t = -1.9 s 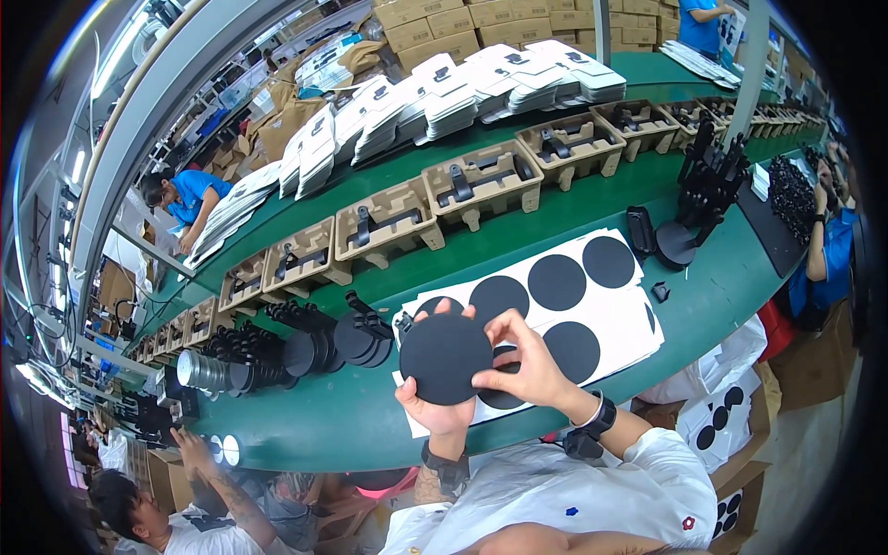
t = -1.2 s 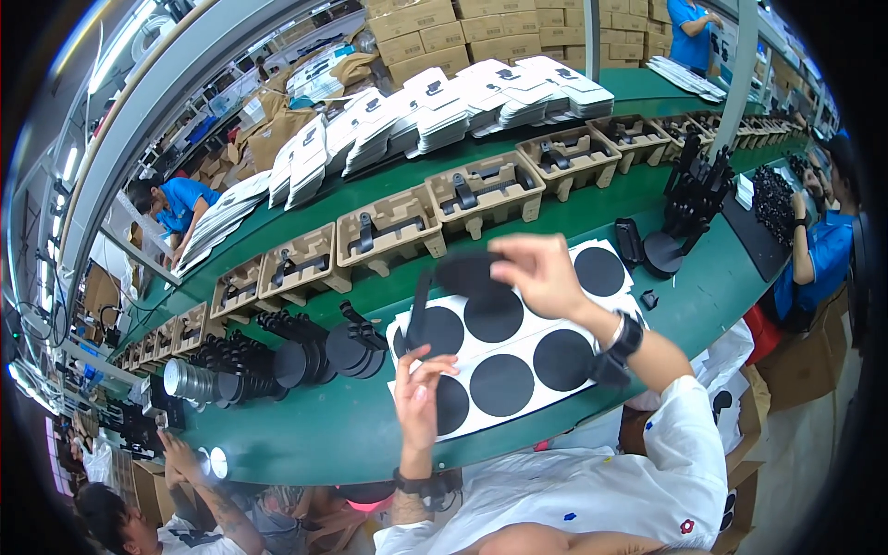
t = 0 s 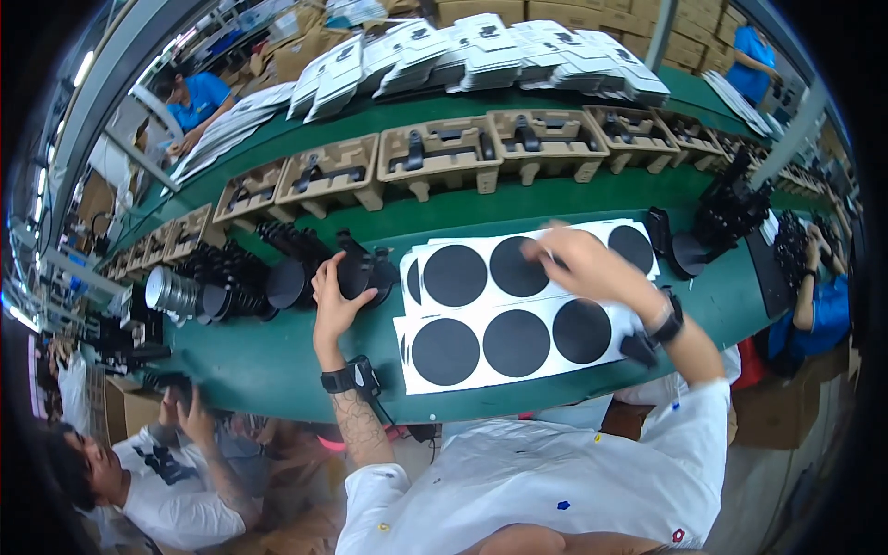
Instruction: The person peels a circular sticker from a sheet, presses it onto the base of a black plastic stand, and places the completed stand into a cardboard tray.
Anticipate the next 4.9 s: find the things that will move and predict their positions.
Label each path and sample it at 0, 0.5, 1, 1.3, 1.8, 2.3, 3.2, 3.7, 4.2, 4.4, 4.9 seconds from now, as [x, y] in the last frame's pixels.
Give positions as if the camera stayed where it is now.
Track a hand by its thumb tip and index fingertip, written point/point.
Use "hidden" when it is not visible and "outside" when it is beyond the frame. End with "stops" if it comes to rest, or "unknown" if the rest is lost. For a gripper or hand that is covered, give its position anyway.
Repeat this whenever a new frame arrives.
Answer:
black plastic stand: [362, 275] [411, 363] [444, 365] [589, 315] [718, 270] [750, 261] [744, 250] [728, 242] [709, 227] [765, 178] [577, 102]
round black sticker: [581, 330] [594, 343] [652, 328] [638, 306] [581, 302] [596, 300] [553, 297] [553, 284] [537, 263] [554, 214] hidden
left hand: [374, 295]/[342, 257] [446, 400]/[438, 318] [504, 382]/[486, 311] [519, 319]/[545, 267] [577, 276]/[598, 222] [613, 279]/[626, 230] [608, 300]/[584, 230] [570, 281]/[566, 227] [579, 276]/[533, 237] [587, 304]/[554, 243] [426, 333]/[393, 298]
right hand: [548, 269]/[534, 251] [584, 342]/[575, 329] [663, 322]/[669, 315] [679, 303]/[692, 293] [660, 300]/[667, 297] [668, 299]/[675, 297] [624, 285]/[641, 279] [624, 316]/[628, 300] [605, 282]/[603, 268] [613, 217]/[609, 197] [521, 112]/[523, 109]

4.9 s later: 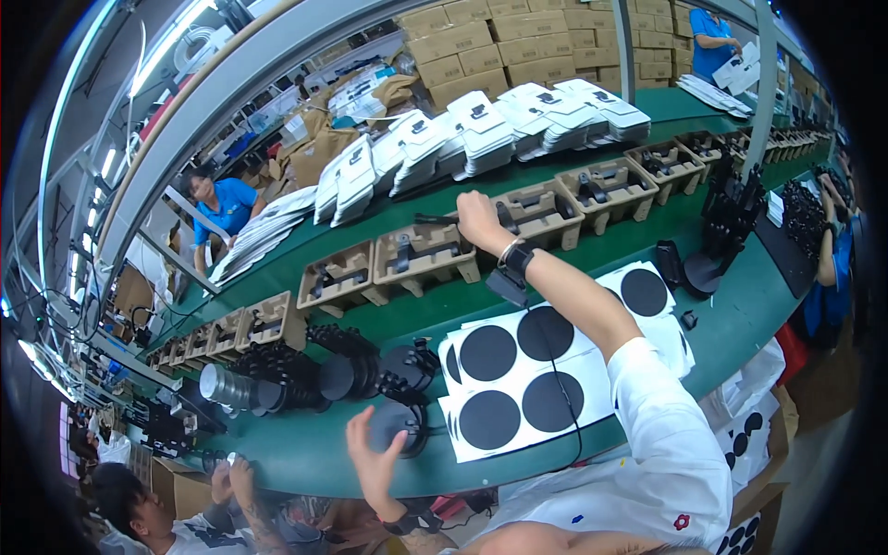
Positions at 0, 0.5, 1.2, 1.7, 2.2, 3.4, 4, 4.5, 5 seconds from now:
black plastic stand: [451, 219] [449, 249] stops
black plastic stand: [394, 423] [390, 429] [435, 427] [413, 437] [484, 403] [505, 389] [499, 394] [491, 403] [448, 414]
round black sticker: [552, 401] [552, 401] [552, 401] [487, 430] [544, 409] [514, 390] [507, 395] [499, 403] [455, 415]
left hand: [397, 438]/[365, 412] [410, 452]/[374, 412] [417, 450]/[424, 392] [387, 447]/[408, 401] [427, 415]/[467, 363] [441, 410]/[478, 346] [448, 423]/[473, 350] [457, 434]/[466, 357] [417, 445]/[425, 369]
right hand: [460, 215]/[461, 211] [467, 274]/[472, 248] [503, 417]/[488, 400] [502, 423]/[490, 410] [569, 393]/[572, 385] [546, 393]/[553, 386] [540, 398]/[546, 392] [529, 406]/[538, 400] [498, 403]/[507, 385]

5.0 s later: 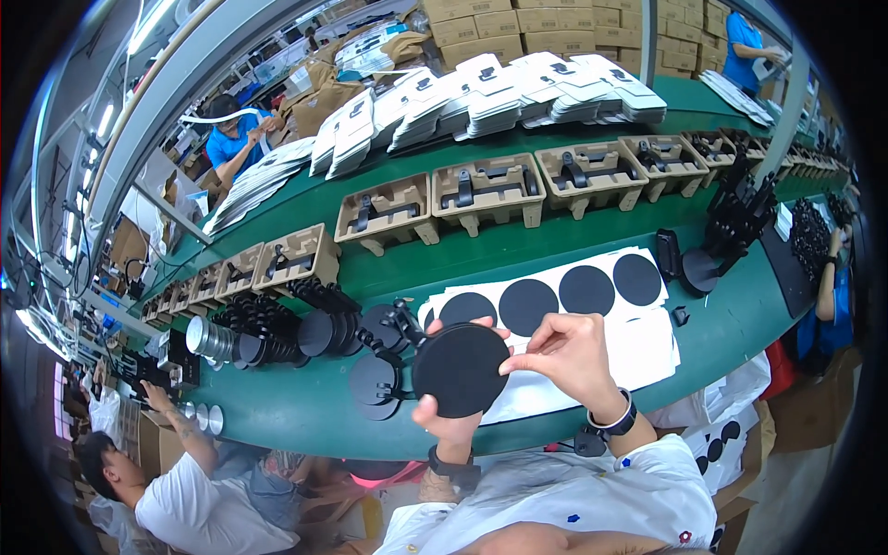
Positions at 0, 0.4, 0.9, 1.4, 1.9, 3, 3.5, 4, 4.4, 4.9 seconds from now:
black plastic stand: [458, 369] [450, 375] [435, 355] [423, 348] [390, 185] [396, 206] stops
black plastic stand: [376, 383] [376, 383] [376, 383] [376, 383] [376, 383] [353, 391] [358, 427] [375, 387] [370, 390] [444, 369]
round black sticker: [461, 370] [452, 378] [438, 357] [432, 346] [425, 182] hidden hidden hidden hidden hidden
round black sticker: [457, 393] [457, 393] [457, 393] [457, 393] [457, 393] [457, 393] [457, 393] [430, 417] [472, 357] [456, 371]
left hand: [434, 400]/[445, 317] [395, 393]/[421, 328] [383, 365]/[424, 312] [423, 364]/[405, 323] [381, 377]/[337, 351] [370, 414]/[340, 374] [395, 460]/[370, 397] [381, 443]/[399, 387] [369, 436]/[400, 382] [372, 359]/[434, 313]
right hand: [516, 360]/[525, 343] [475, 355]/[485, 346] [473, 365]/[481, 342] [473, 377]/[467, 362] [436, 180]/[444, 172] [451, 366]/[426, 347] [451, 395]/[436, 376] [437, 403]/[426, 392] [497, 350]/[508, 352] [489, 374]/[499, 370]

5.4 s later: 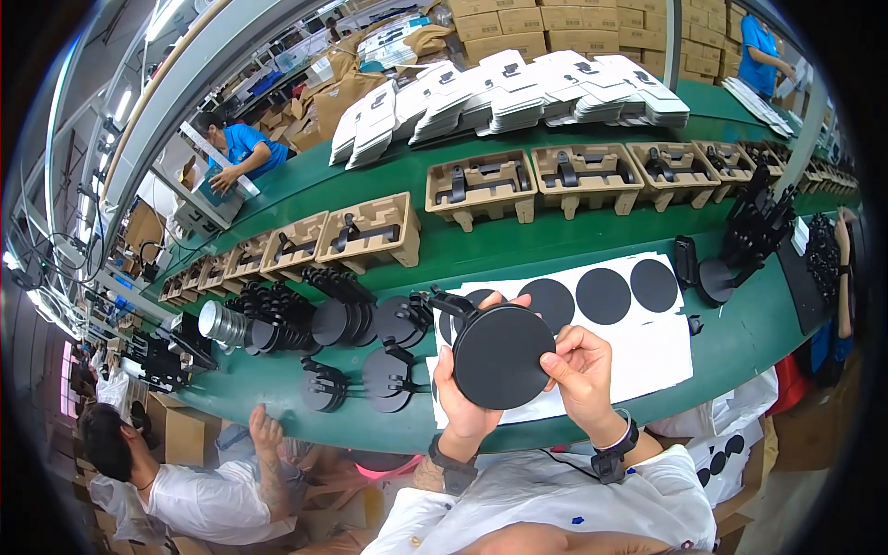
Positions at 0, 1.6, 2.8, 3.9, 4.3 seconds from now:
black plastic stand: [499, 355] [457, 337] [462, 210] stops
round black sticker: [504, 358] [451, 333] hidden hidden hidden
left hand: [437, 340]/[496, 295] [431, 356]/[425, 315] [237, 491]/[263, 494] [578, 395]/[584, 364] [585, 395]/[589, 364]
right hand: [545, 357]/[553, 356] [503, 359]/[499, 345] [450, 271]/[447, 234] [749, 386]/[754, 380] [730, 313]/[736, 299]

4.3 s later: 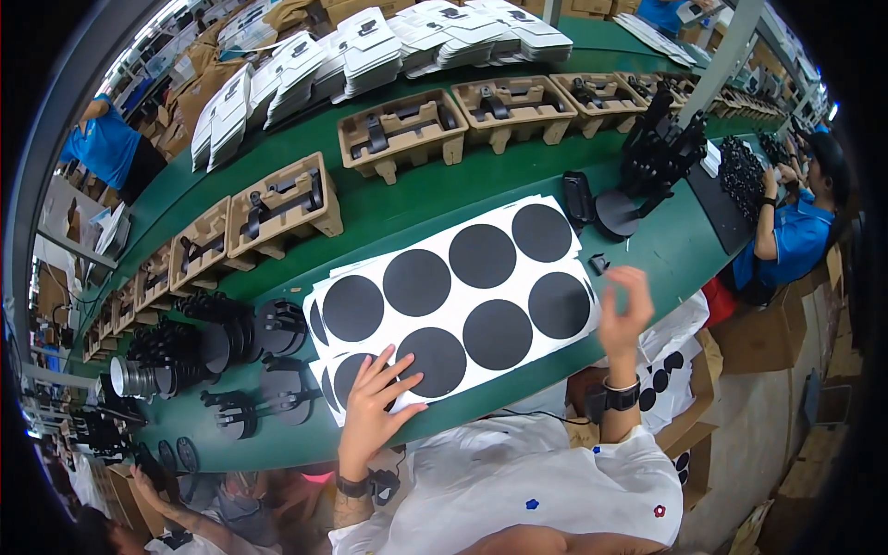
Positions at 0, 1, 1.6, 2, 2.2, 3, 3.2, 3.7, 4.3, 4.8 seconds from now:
round black sticker: [430, 362] [430, 362] [446, 359] [458, 359] [466, 361] [459, 356] [459, 356] [459, 356] [464, 366] [515, 313]
white sticker sheet: [463, 347] [442, 362] [456, 352] [473, 353] [482, 354] [478, 340] [472, 343] [449, 358] [464, 353] [497, 327]
left hand: [425, 409]/[421, 378] [296, 416]/[299, 399] [362, 416]/[330, 389] [373, 411]/[338, 388] [377, 410]/[345, 388] [378, 407]/[355, 388] [375, 408]/[351, 388] [360, 418]/[335, 398] [368, 419]/[344, 400] [240, 422]/[218, 413]
right hand: [607, 294]/[615, 277] [529, 341]/[559, 303] [539, 325]/[576, 286] [589, 335]/[607, 312] [603, 343]/[621, 323] [561, 291]/[573, 272] [457, 346]/[442, 329] [407, 384]/[391, 366] [431, 381]/[419, 367] [492, 356]/[507, 337]

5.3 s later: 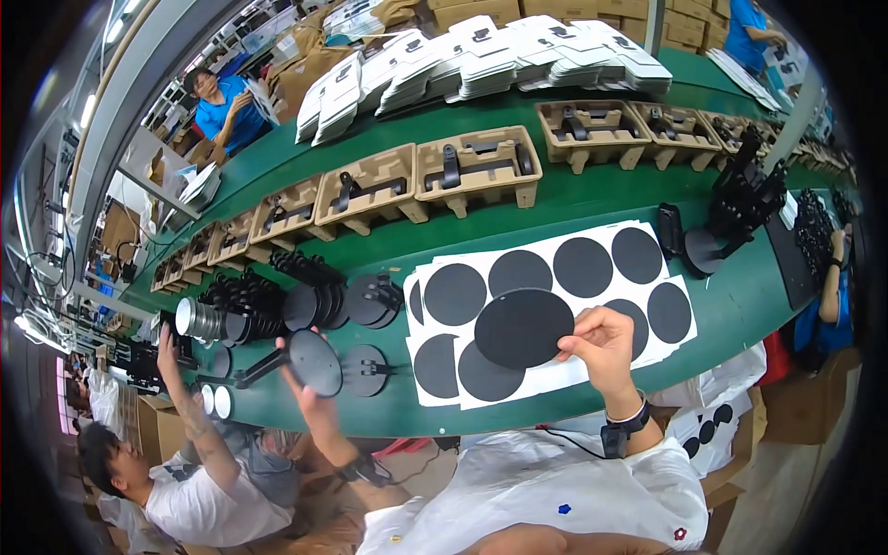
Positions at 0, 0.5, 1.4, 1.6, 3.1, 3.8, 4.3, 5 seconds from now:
black plastic stand: [308, 362] [485, 343] [465, 356] [449, 355] [367, 239] hidden hidden hidden
round black sticker: [524, 327] [497, 343] [480, 355] [460, 353] hidden hidden hidden hidden
white sticker sheet: [583, 344] [583, 344] [583, 344] [583, 344] [583, 344] [569, 368] [803, 397] hidden
left hand: [327, 382]/[303, 332] [391, 356]/[448, 290] [391, 411]/[423, 311] [379, 407]/[403, 311] [340, 473]/[348, 500] [519, 403]/[541, 434] [598, 383]/[619, 424] [552, 414]/[579, 411]
right hand: [559, 344]/[570, 338] [536, 372]/[547, 368] [491, 388]/[505, 385] [483, 361]/[501, 360] [417, 284]/[414, 239] [569, 366]/[574, 345] [794, 405]/[800, 401] [716, 359]/[724, 348]

